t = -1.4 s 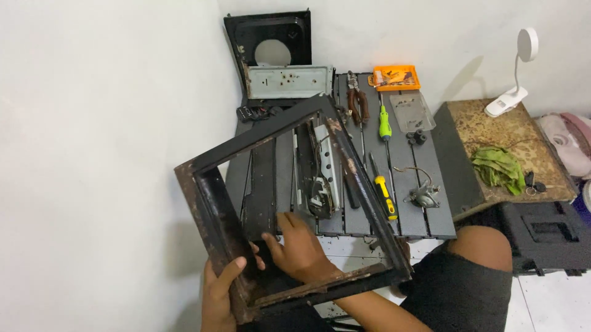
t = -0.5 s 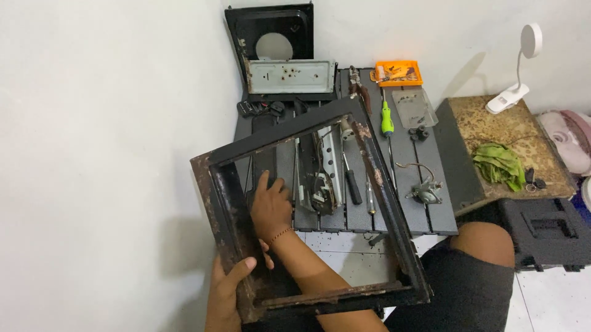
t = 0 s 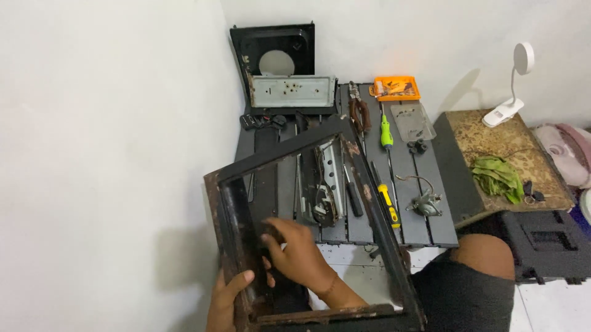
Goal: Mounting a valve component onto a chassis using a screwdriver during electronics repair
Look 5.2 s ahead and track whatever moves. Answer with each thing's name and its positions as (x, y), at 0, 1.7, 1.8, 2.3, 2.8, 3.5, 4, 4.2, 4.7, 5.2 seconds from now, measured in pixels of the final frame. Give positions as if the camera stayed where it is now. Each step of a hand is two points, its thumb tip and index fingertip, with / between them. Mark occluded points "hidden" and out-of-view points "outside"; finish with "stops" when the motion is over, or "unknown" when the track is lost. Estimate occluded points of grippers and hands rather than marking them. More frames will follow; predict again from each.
rusty black square metal chassis frame: (309, 231) (317, 295) (337, 296) (318, 267) (341, 271) (292, 297) (304, 257) (313, 210) (336, 140) (343, 160)
long black metal side panel: (266, 189) (422, 101) (444, 112) (458, 137) (449, 156) (407, 168) (407, 208) (437, 208) (430, 224) (425, 187)
left hand: (253, 270)/(261, 259) (274, 330)/(264, 292) (287, 327)/(270, 283) (280, 290)/(270, 253) (298, 292)/(293, 258) (271, 305)/(297, 261) (233, 253)/(269, 232) (246, 246)/(266, 220) (278, 185)/(305, 199) (294, 180)/(310, 198)
right hand: (265, 234)/(262, 220) (355, 187)/(366, 110) (362, 197)/(381, 116) (398, 182)/(396, 134) (423, 168)/(372, 158) (379, 206)/(366, 174) (407, 229)/(408, 212) (429, 231)/(440, 188) (436, 229)/(420, 199) (426, 181)/(428, 181)

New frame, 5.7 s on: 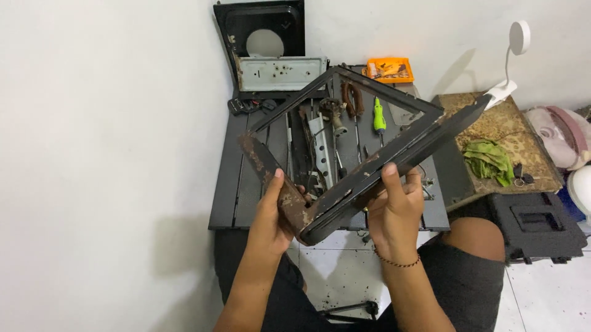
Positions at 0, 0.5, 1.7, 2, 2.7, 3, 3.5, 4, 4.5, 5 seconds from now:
rusty black square metal chassis frame: (334, 148) (331, 148) (327, 153) (329, 153) (327, 157) (326, 156) (329, 158) (327, 157) (329, 148) (333, 138)
long black metal side panel: (399, 166) (380, 183) (381, 182) (385, 179) (386, 177) (404, 178) (388, 176) (378, 178) (385, 181) (404, 183)
left hand: (281, 169)/(304, 187) (286, 173)/(302, 188) (287, 177)/(291, 185) (284, 175)/(294, 186) (280, 173)/(294, 182) (279, 172)/(291, 183) (284, 171)/(295, 180) (288, 174)/(293, 178) (288, 181)/(286, 177) (300, 214)/(288, 185)
right hand: (392, 160)/(401, 159) (369, 178)/(381, 175) (377, 171)/(384, 176) (382, 170)/(388, 173) (389, 162)/(393, 165) (411, 163)/(406, 163) (392, 164)/(394, 166) (376, 166)/(382, 172) (383, 177)/(389, 175) (402, 182)/(392, 162)

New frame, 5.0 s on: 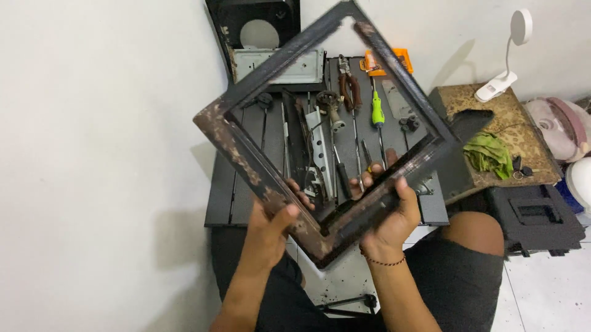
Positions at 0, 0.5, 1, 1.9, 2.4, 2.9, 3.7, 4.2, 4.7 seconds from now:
rusty black square metal chassis frame: (331, 134) (342, 140) (326, 138) (322, 148) (291, 166) (287, 167) (283, 164) (281, 156) (285, 162)
long black metal side panel: (404, 180) (430, 176) (426, 173) (376, 196) (328, 187) (328, 191) (340, 204) (347, 203) (338, 202)
left hand: (297, 213)/(285, 183) (318, 251)/(303, 212) (322, 247)/(292, 205) (253, 164)/(253, 169) (231, 181)/(252, 187) (223, 185)/(242, 180) (219, 195)/(215, 168) (223, 186)/(205, 162) (234, 184)/(209, 163)
right hand: (402, 179)/(391, 159) (420, 200)/(411, 156) (415, 196)/(402, 156) (355, 202)/(344, 189) (324, 193)/(299, 177) (316, 198)/(297, 183) (325, 205)/(311, 197) (336, 204)/(320, 197) (330, 200)/(313, 191)

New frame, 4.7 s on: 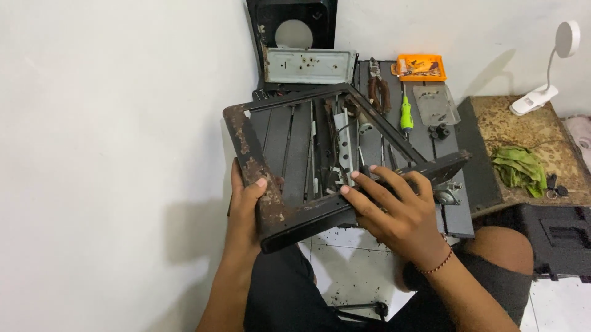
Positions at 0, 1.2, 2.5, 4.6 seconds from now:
rusty black square metal chassis frame: (314, 159) (301, 156) (248, 170) (311, 189)
long black metal side panel: (365, 201) (354, 157) (325, 99) (319, 81)
left hand: (265, 175)/(240, 154) (236, 195)/(235, 159) (218, 183)/(196, 120) (154, 143)/(196, 137)
right hand: (357, 199)/(341, 188) (339, 146)/(302, 150) (342, 111)/(262, 84) unknown

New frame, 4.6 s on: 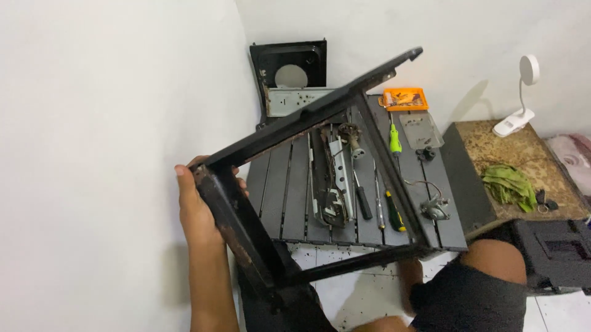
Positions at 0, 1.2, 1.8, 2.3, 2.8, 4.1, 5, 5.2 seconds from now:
rusty black square metal chassis frame: (309, 203) (327, 214) (332, 221) (326, 215) (307, 226) (337, 169) (269, 220) (238, 235)
long black metal side panel: (312, 113) (332, 127) (330, 125) (331, 127) (323, 163) (389, 215) (319, 213) (295, 205)
left hand: (178, 166)/(211, 161) (201, 181)/(231, 175) (203, 179)/(249, 179) (199, 180)/(229, 175) (213, 185)/(232, 179) (238, 126)/(256, 147) (241, 195)/(265, 208) (230, 200)/(256, 205)

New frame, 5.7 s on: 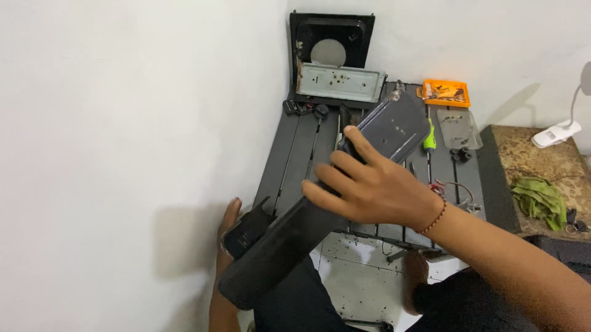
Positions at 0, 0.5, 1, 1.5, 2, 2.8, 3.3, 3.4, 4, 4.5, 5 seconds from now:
rusty black square metal chassis frame: (259, 231) (234, 242) (396, 310) (397, 301) (390, 303) (367, 291) (360, 288) (358, 289) (358, 294) (362, 290) (363, 293)
long black metal side panel: (325, 201) (373, 236) (451, 293) (443, 276) (436, 277) (399, 246) (382, 229) (381, 228) (381, 244) (380, 240) (383, 258)
left hand: (228, 215)/(252, 204) (185, 258)/(220, 223) (364, 321)/(354, 238) (361, 301)/(359, 237) (359, 306)/(347, 231) (286, 284)/(282, 239) (266, 256)/(265, 230) (265, 252)/(267, 229) (250, 287)/(246, 245) (264, 282)/(257, 244) (257, 311)/(245, 264)
right hand: (320, 176)/(314, 184) (377, 229)/(359, 196) (454, 329)/(448, 260) (446, 309)/(438, 249) (438, 304)/(422, 247) (507, 270)/(514, 247) (445, 257)/(442, 247) (439, 258)/(444, 242) (443, 276)/(439, 261) (447, 260)/(444, 250) (443, 285)/(449, 267)

